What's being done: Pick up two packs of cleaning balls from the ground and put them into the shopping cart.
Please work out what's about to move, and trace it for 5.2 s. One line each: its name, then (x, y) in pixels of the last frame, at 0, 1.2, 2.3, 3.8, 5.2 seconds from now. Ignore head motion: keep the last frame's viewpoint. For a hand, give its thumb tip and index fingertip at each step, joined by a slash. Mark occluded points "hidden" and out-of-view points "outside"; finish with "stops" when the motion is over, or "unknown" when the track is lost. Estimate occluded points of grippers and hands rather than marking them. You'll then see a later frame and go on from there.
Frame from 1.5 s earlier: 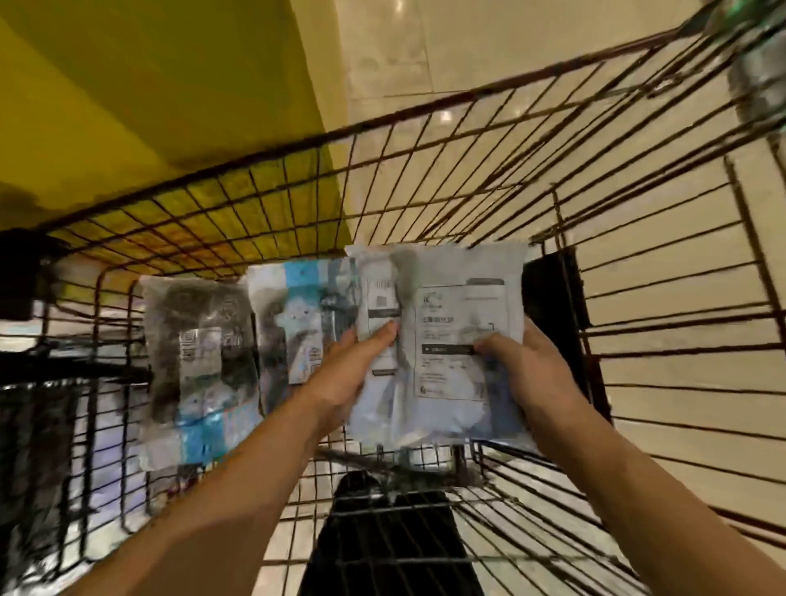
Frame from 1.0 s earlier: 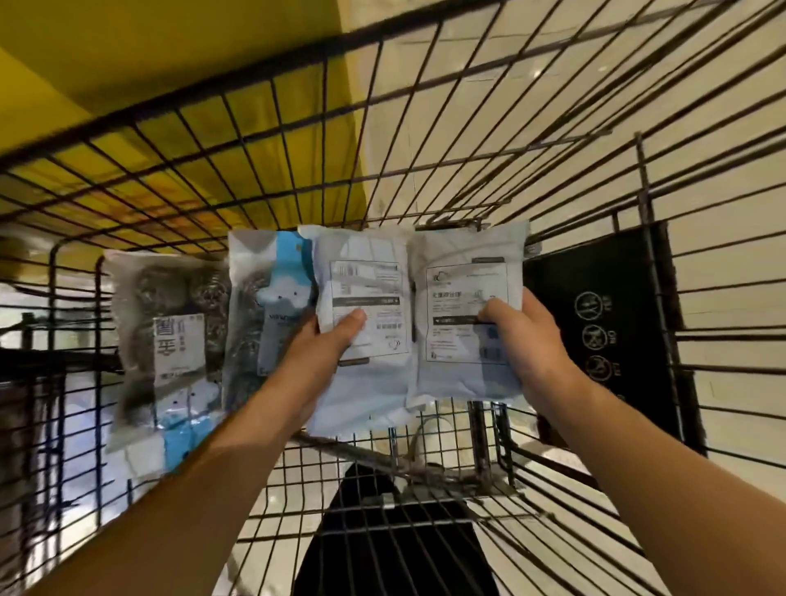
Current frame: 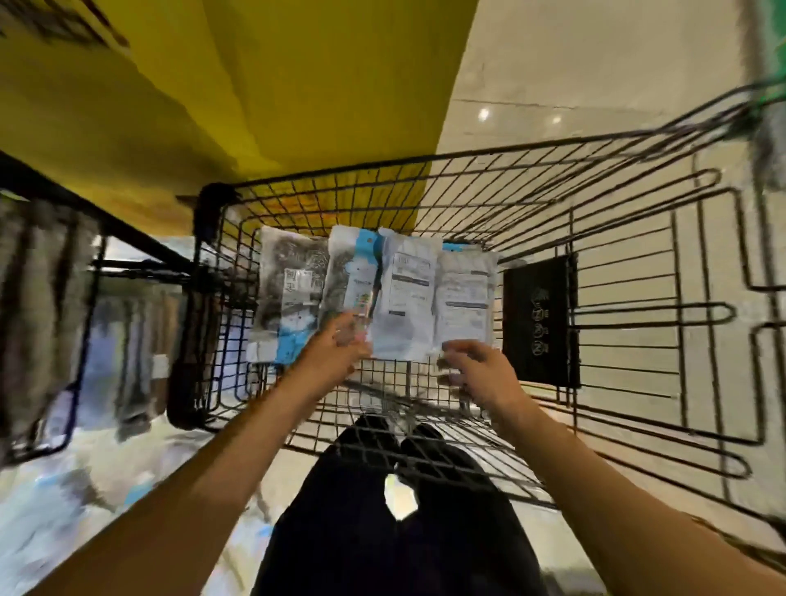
left hand: (372, 346)/(366, 320) outside outside outside unknown
right hand: (446, 356)/(442, 351) outside outside outside unknown

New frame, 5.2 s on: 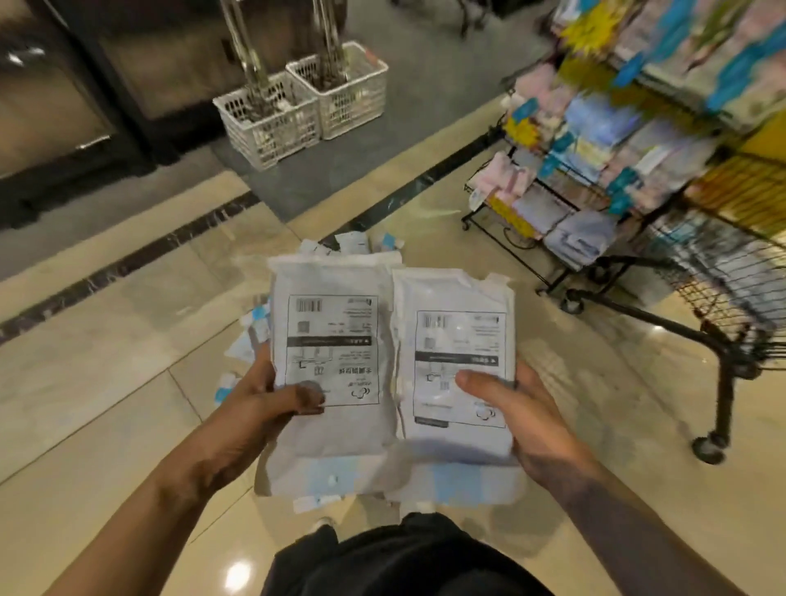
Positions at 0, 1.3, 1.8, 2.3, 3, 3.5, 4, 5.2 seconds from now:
white-backed cleaning ball pack: (332, 372) (785, 478) (785, 340) outside outside (729, 263) (734, 266) (728, 263)
white-backed cleaning ball pack: (457, 381) outside outside outside outside outside outside outside
left hand: (326, 395)/(319, 337) outside outside outside outside (772, 242)/(754, 241) (775, 249)/(760, 237) outside
right hand: (458, 383)/(462, 349) outside outside outside outside outside outside outside

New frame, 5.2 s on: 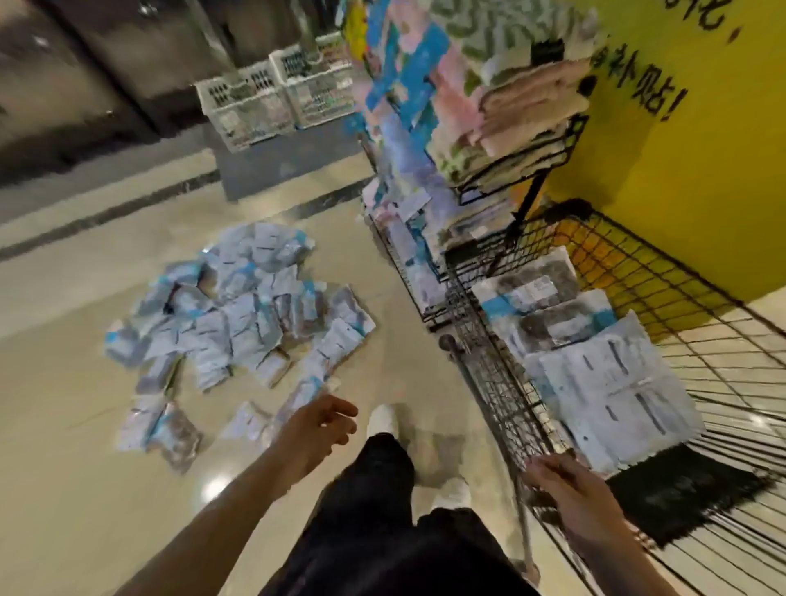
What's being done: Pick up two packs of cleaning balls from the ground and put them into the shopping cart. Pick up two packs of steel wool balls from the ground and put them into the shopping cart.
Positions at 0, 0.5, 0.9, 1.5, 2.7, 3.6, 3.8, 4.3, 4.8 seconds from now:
white-backed steel wool pack: (140, 424) (140, 424) (140, 424) (140, 424) (139, 417) (114, 429) (56, 426) outside outside
clear blue-label steel wool pack: (177, 436) (177, 436) (177, 436) (177, 436) (177, 436) (158, 429) (118, 420) outside outside
left hand: (348, 429)/(352, 423) outside outside outside (105, 428)/(111, 417) (105, 426)/(96, 421) (41, 424)/(43, 421) outside outside
right hand: (533, 471)/(527, 473) (285, 452)/(282, 462) (91, 506)/(91, 515) (53, 439)/(54, 446) (141, 436)/(158, 430) (150, 437)/(163, 425) (100, 431)/(122, 416) outside outside

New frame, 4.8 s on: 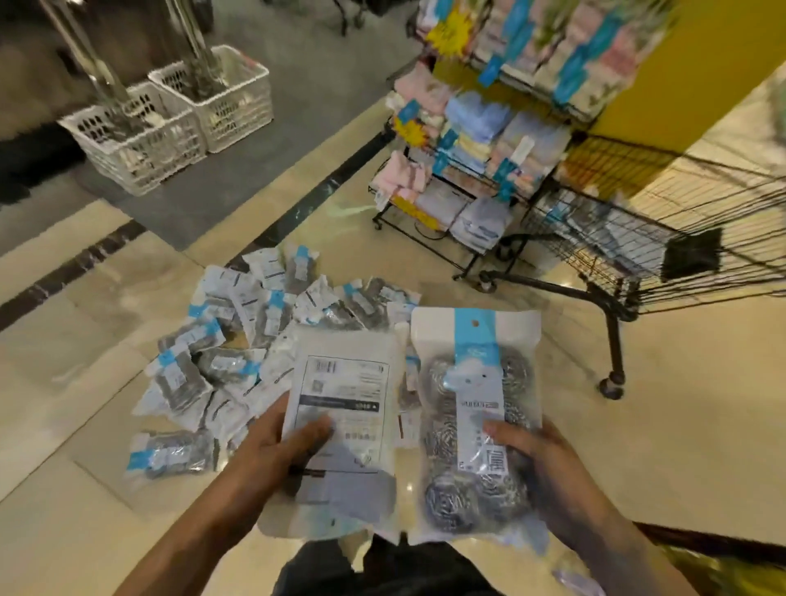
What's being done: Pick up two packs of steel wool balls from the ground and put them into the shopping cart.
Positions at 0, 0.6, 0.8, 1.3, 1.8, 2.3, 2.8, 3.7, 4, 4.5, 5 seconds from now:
white-backed steel wool pack: (340, 426) (542, 354) (612, 347) (650, 269) (655, 175) (626, 158) (571, 181) (559, 189) stops
clear blue-label steel wool pack: (476, 424) (666, 442) (728, 416) (743, 316) (755, 211) (687, 187) (605, 197) (597, 202) stops
left hand: (329, 418)/(335, 392) (554, 340)/(546, 323) (623, 332)/(614, 315) (671, 255)/(644, 251) (665, 160)/(662, 157) (631, 147)/(630, 147) (576, 173)/(577, 171) (590, 175)/(579, 169) (608, 175)/(609, 174) (601, 213)/(606, 210) (625, 302)/(621, 296)
right hand: (487, 429)/(473, 403) (681, 450)/(675, 433) (744, 422)/(729, 412) (757, 314)/(740, 311) (763, 210)/(749, 212) (692, 188)/(689, 187) (606, 197)/(608, 199) (637, 186)/(633, 191) (660, 192)/(658, 193) (674, 197)/(674, 200) (644, 214)/(645, 214)

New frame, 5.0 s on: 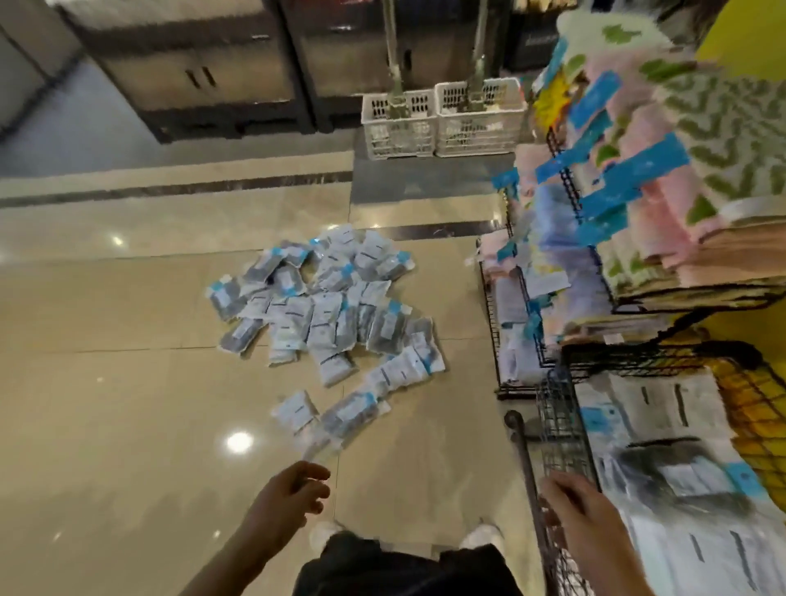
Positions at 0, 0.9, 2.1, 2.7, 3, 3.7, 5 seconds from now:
clear blue-label steel wool pack: (225, 296) (225, 296) (225, 296) (225, 296) (226, 295) (180, 290) (65, 164)
clear blue-label steel wool pack: (241, 335) (241, 335) (241, 335) (240, 333) (248, 341) (227, 333) (103, 226)
left hand: (316, 491)/(328, 485) outside/(11, 567) (65, 272)/(73, 275) (210, 307)/(210, 312) (224, 301)/(223, 308) (178, 294)/(184, 297) (59, 162)/(86, 173)
right hand: (542, 489)/(540, 491) (147, 429)/(147, 434) (132, 281)/(129, 281) (226, 322)/(247, 330) (229, 319)/(258, 336) (207, 316)/(224, 326) (55, 191)/(93, 204)

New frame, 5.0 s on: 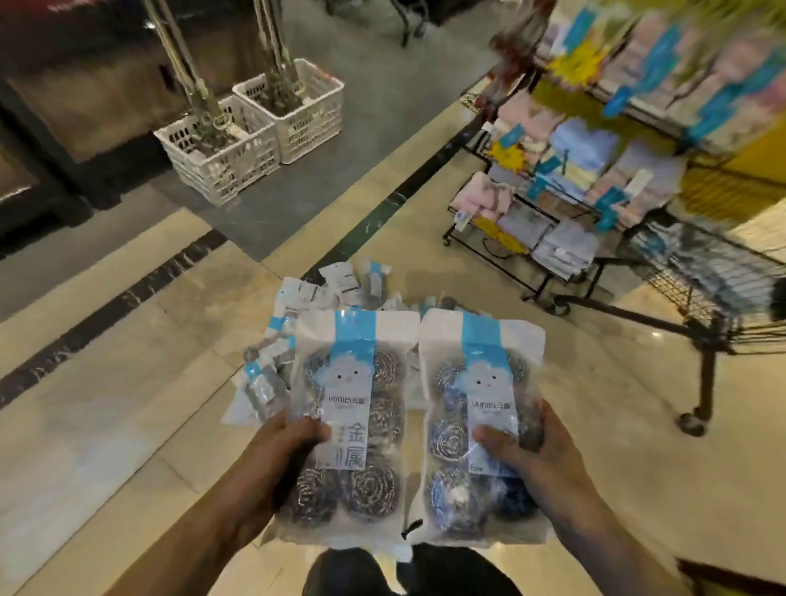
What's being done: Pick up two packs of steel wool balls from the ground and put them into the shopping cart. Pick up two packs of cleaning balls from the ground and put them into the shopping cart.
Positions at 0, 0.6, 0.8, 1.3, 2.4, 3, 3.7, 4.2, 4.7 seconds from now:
clear blue-label steel wool pack: (348, 428) (632, 450) (738, 474) outside outside (733, 240) (753, 231) (746, 234) (746, 234)
clear blue-label steel wool pack: (481, 424) (785, 540) outside outside outside (772, 261) outside (784, 260) (784, 260)
left hand: (335, 435)/(341, 417) (616, 448)/(610, 436) (725, 473)/(711, 459) outside outside (742, 234)/(739, 237) (767, 231)/(740, 219) outside outside
right hand: (471, 437)/(494, 401) (765, 544)/outside outside outside outside (774, 257)/(783, 259) outside outside outside

